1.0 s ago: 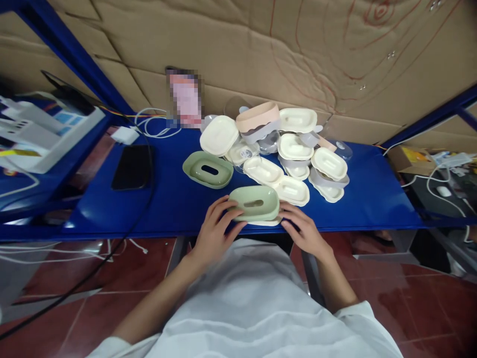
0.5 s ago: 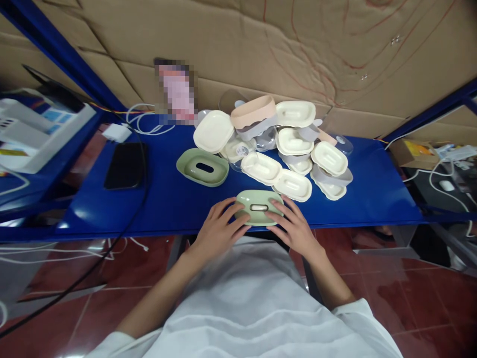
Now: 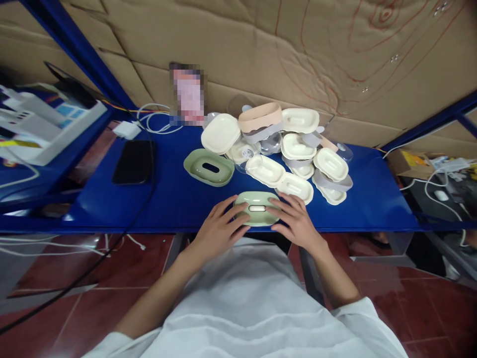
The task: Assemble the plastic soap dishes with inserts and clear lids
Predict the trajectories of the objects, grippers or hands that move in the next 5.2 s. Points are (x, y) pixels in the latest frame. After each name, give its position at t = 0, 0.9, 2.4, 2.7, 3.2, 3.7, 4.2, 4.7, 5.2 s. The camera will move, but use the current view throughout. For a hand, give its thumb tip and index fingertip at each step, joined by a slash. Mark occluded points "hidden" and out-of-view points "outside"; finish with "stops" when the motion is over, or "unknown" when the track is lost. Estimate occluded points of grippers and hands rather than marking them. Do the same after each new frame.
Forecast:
green slotted soap dish insert: (257, 208) (243, 207) (384, 202) (375, 195) stops
green slotted soap dish insert: (209, 167) (209, 167) (209, 167) (215, 180) (217, 184) (208, 184) (248, 185) (245, 198) (244, 200)
cream soap dish base: (265, 170) (265, 170) (265, 170) (265, 170) (266, 171) (246, 190) (248, 202) hidden hidden
clear plastic lid with sticker: (247, 149) (248, 203) (390, 200) (379, 193) stops
left hand: (246, 226)/(249, 221) (240, 224)/(237, 194) (232, 210)/(232, 190) (224, 207)/(228, 202) (198, 198)/(186, 177) (200, 208)/(203, 197) (236, 201)/(240, 194) (236, 213)/(239, 207) (235, 214)/(239, 207)
right hand: (270, 224)/(264, 208) (264, 227)/(253, 209) (367, 210)/(400, 206) (359, 200)/(393, 193) (267, 194)/(264, 179) (257, 211)/(246, 204) (258, 205)/(250, 193) (257, 219)/(249, 208) (268, 149)/(277, 131)

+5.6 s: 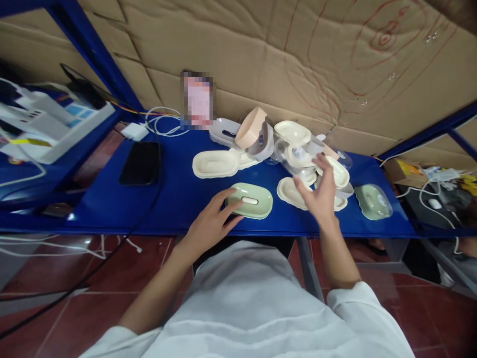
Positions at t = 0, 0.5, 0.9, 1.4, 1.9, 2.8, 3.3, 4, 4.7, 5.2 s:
green slotted soap dish insert: (250, 200) (250, 200) (251, 204) (333, 171) (367, 168) (364, 171) stops
cream soap dish base: (294, 193) (294, 193) (294, 193) (294, 193) (294, 193) (251, 201) (249, 204) (248, 216) hidden hidden
grey slotted soap dish insert: (262, 145) (262, 145) (262, 145) (262, 145) (262, 145) (262, 145) (262, 136) (244, 201) stops
clear plastic lid with sticker: (302, 157) (252, 196) (252, 201) (337, 168) (370, 166) (366, 169) stops
clear plastic lid with sticker: hidden hidden hidden hidden hidden hidden hidden (268, 143) (273, 147) (246, 196)
left hand: (240, 216)/(243, 204) (239, 215)/(239, 192) (239, 218)/(241, 201) (237, 214)/(238, 193) (239, 214)/(241, 205) (243, 224)/(245, 212) (238, 219)/(241, 213) (237, 217)/(241, 207) (237, 216)/(241, 202) (237, 215)/(238, 198)
right hand: (294, 179)/(311, 161) (261, 221)/(259, 193) (262, 223)/(255, 204) (331, 193)/(349, 173) (368, 166)/(382, 171) (272, 173)/(271, 156) (268, 155)/(264, 149) (256, 220)/(244, 209) (269, 168)/(272, 150) (259, 219)/(247, 208)

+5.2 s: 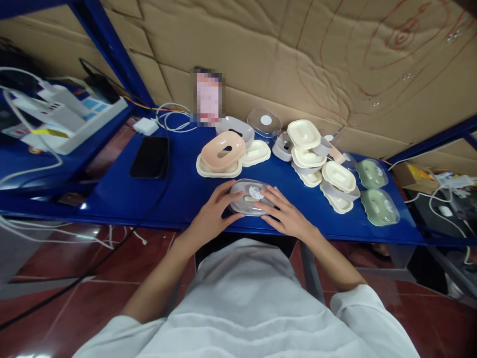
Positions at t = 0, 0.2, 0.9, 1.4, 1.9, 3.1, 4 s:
pink slotted soap dish insert: (223, 150) (223, 150) (223, 150) (223, 150) (223, 150) (263, 175) (276, 194)
cream soap dish base: (218, 169) (218, 169) (218, 169) (218, 169) (218, 169) (259, 194) hidden
grey slotted soap dish insert: (250, 199) (250, 200) (421, 207) (401, 205) stops
clear plastic lid with sticker: (252, 194) (252, 197) (424, 205) (404, 203) stops
left hand: (242, 213)/(243, 195) (243, 213)/(241, 199) (242, 212)/(246, 196) (221, 162)/(224, 144) (209, 113)/(200, 94) (245, 188)/(251, 183) (263, 209)/(270, 199)
right hand: (263, 218)/(252, 206) (263, 218)/(252, 205) (402, 200)/(430, 207) (415, 212)/(426, 209) (368, 213)/(388, 200) (270, 199)/(261, 199) (280, 154)/(277, 137)

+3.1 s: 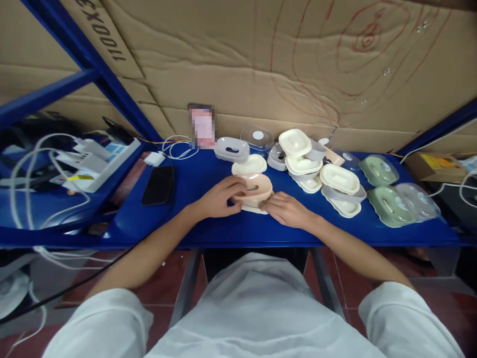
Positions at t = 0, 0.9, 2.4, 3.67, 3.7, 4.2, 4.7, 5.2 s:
pink slotted soap dish insert: (253, 188) (270, 205) (258, 196) (403, 167) (403, 166) (387, 163) (393, 169) (393, 169)
cream soap dish base: (250, 165) (250, 165) (250, 165) (250, 165) (250, 165) (250, 165) (247, 174) (253, 186)
grey slotted soap dish insert: (232, 149) (232, 149) (232, 149) (227, 163) (227, 163) (234, 164) (234, 156) (252, 174)
clear plastic lid with sticker: (277, 152) (275, 155) (262, 192) (406, 164) (405, 164) (389, 161) (395, 166) (395, 166)
left hand: (240, 203)/(246, 197) (262, 220)/(267, 210) (258, 213)/(264, 182) (232, 178)/(235, 168) (233, 179)/(235, 169) (238, 173)/(238, 165) (234, 168)/(234, 158) (248, 191)/(255, 179)
right hand: (267, 211)/(260, 210) (270, 165)/(266, 150) (266, 212)/(259, 186) (393, 168)/(411, 162) (393, 168)/(411, 162) (400, 138)/(391, 143) (257, 191)/(249, 176) (264, 186)/(260, 175)

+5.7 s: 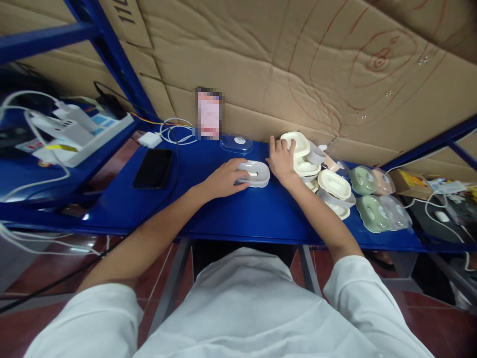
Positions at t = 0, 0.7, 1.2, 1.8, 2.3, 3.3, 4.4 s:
cream soap dish base: (296, 143) (296, 143) (296, 143) (296, 143) (296, 143) (263, 155) (250, 193)
grey slotted soap dish insert: (253, 174) (251, 178) (253, 182) (251, 183) (250, 182) (194, 168) (194, 168)
grey slotted soap dish insert: (282, 160) (282, 160) (282, 160) (282, 160) (282, 160) (281, 185) (255, 182)
clear plastic lid with sticker: (277, 151) (253, 167) (261, 167) (253, 178) (251, 178) (195, 163) (195, 163)
left hand: (249, 184)/(249, 180) (250, 191)/(251, 159) (249, 197)/(251, 152) (249, 195)/(254, 164) (249, 196)/(255, 167) (258, 167)/(254, 162) (242, 195)/(240, 187)
right hand: (268, 153)/(271, 137) (258, 192)/(255, 174) (264, 184)/(264, 170) (262, 192)/(253, 176) (257, 198)/(254, 179) (270, 197)/(267, 189) (269, 170)/(261, 157)

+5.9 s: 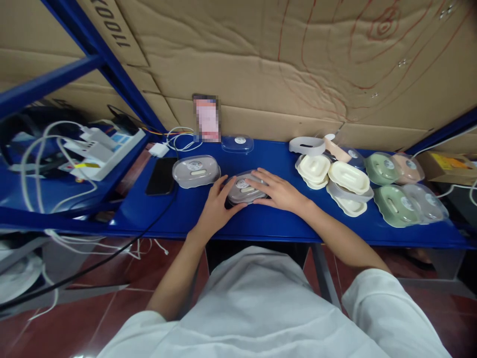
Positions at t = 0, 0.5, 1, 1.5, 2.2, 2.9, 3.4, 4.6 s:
cream soap dish base: (312, 167) (312, 167) (311, 165) (271, 184) (265, 195) (248, 199) (260, 207) hidden
grey slotted soap dish insert: (247, 190) (244, 189) (278, 154) stops
grey slotted soap dish insert: hidden hidden hidden (313, 165) (313, 165) (265, 180) (253, 191) (264, 177)
clear plastic lid with sticker: (247, 186) (244, 185) (278, 150) stops
clear plastic lid with sticker: (238, 143) (238, 143) (238, 143) (237, 193) (262, 181) (241, 161) (241, 161) (242, 156)
left hand: (245, 203)/(237, 178) (244, 202)/(237, 177) (243, 159)/(245, 143) (236, 206)/(237, 191) (264, 193)/(266, 185) (249, 211)/(252, 187) (245, 212)/(248, 208) (239, 169)/(243, 156)
right hand: (254, 201)/(245, 182) (255, 202)/(246, 184) (290, 168)/(296, 153) (281, 192)/(266, 190) (275, 202)/(270, 183) (262, 206)/(252, 189) (269, 210)/(263, 187) (276, 190)/(266, 186)

